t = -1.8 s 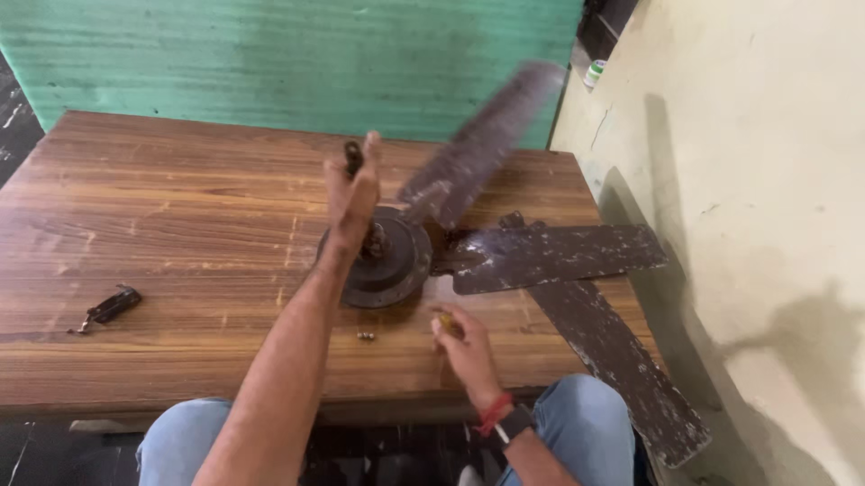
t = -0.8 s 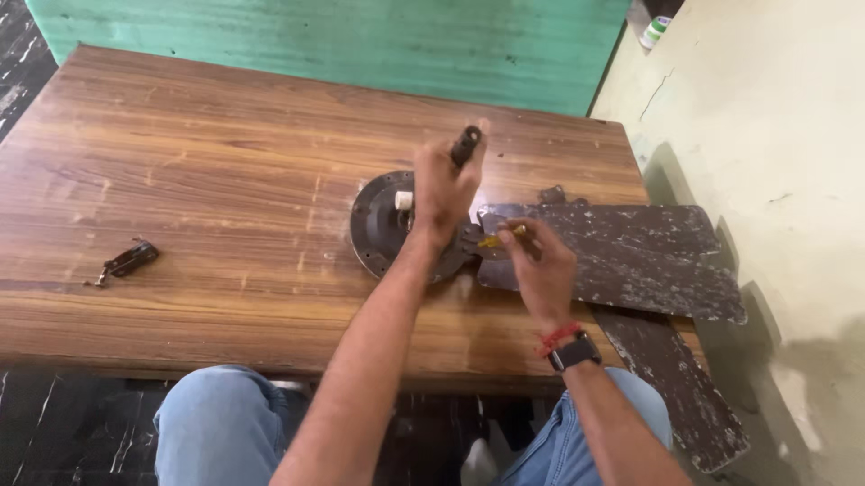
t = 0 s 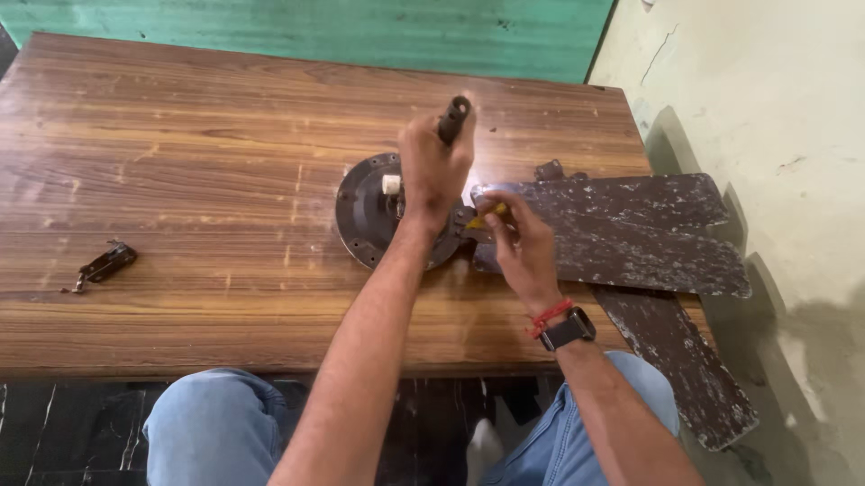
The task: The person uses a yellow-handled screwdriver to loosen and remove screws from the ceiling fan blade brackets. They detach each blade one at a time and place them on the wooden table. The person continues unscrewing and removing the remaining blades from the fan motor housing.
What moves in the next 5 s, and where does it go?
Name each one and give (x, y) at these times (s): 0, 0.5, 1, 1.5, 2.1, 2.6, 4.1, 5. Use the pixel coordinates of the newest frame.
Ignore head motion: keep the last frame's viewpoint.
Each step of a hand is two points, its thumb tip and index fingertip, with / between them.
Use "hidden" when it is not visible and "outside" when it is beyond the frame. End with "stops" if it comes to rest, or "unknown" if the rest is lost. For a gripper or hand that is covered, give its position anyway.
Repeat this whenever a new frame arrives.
right hand: (486, 218)/(484, 194) (484, 217)/(481, 193) (486, 216)/(483, 191) (481, 215)/(486, 188) (476, 221)/(470, 200) (491, 208)/(494, 189) (491, 205)/(495, 191) (498, 206)/(497, 195)

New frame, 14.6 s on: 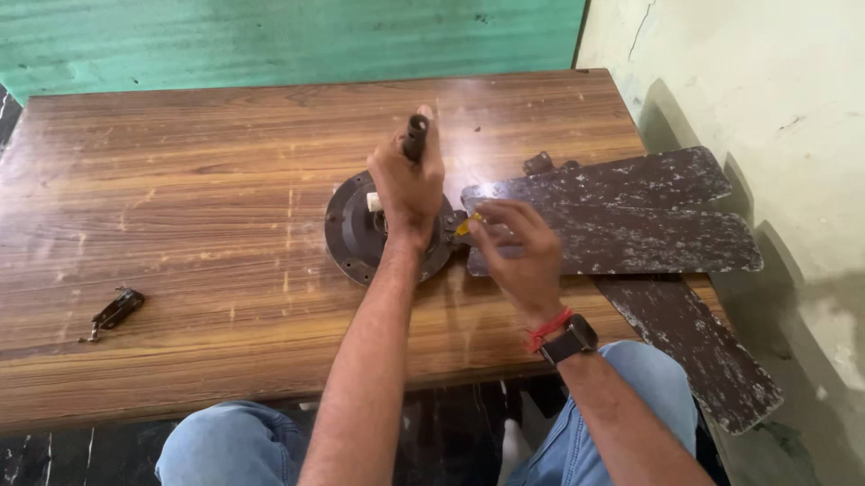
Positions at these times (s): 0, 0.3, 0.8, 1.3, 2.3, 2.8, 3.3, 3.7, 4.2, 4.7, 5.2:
yellow-handled screwdriver: (465, 227) (467, 226) (464, 227) (462, 230) (468, 226) (466, 226) (469, 227) (472, 229) (472, 231) (484, 241) (457, 256)
right hand: (478, 224)/(476, 208) (480, 223)/(479, 203) (476, 225)/(475, 206) (474, 227)/(475, 212) (479, 223)/(479, 206) (478, 226)/(477, 209) (484, 227)/(481, 208) (486, 227)/(482, 209) (485, 226)/(486, 206) (472, 240)/(467, 230) (442, 256)/(442, 242)

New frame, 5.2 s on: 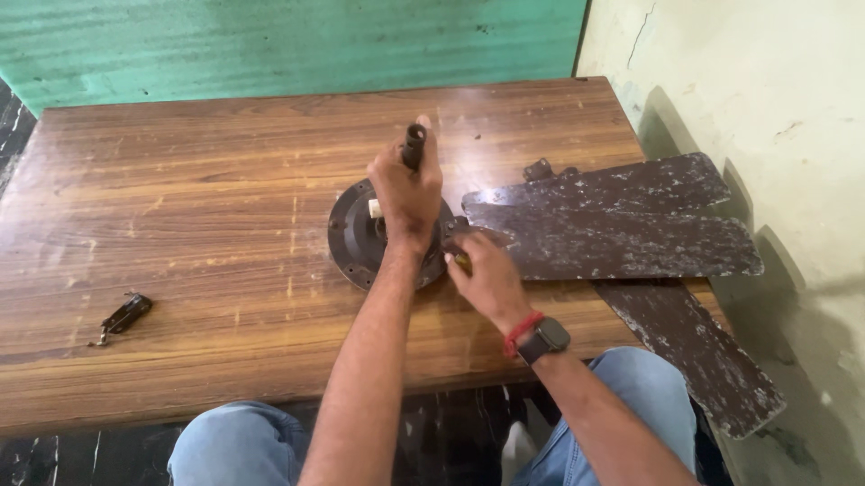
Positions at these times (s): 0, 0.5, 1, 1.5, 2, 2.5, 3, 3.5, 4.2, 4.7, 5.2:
yellow-handled screwdriver: (462, 262) (418, 317) (418, 318) (421, 316) (482, 235) (469, 212) (466, 213) (463, 215) (460, 219) (465, 213) (465, 211)
small metal screw: (449, 244) hidden hidden hidden hidden hidden hidden hidden (399, 324) (399, 324) hidden
right hand: (447, 261)/(447, 248) (411, 324)/(406, 312) (410, 323)/(409, 311) (411, 323)/(408, 317) (485, 229)/(484, 208) (476, 207)/(475, 194) (472, 206)/(473, 190) (469, 206)/(468, 196) (459, 217)/(448, 200) (470, 208)/(466, 194) (476, 203)/(472, 191)

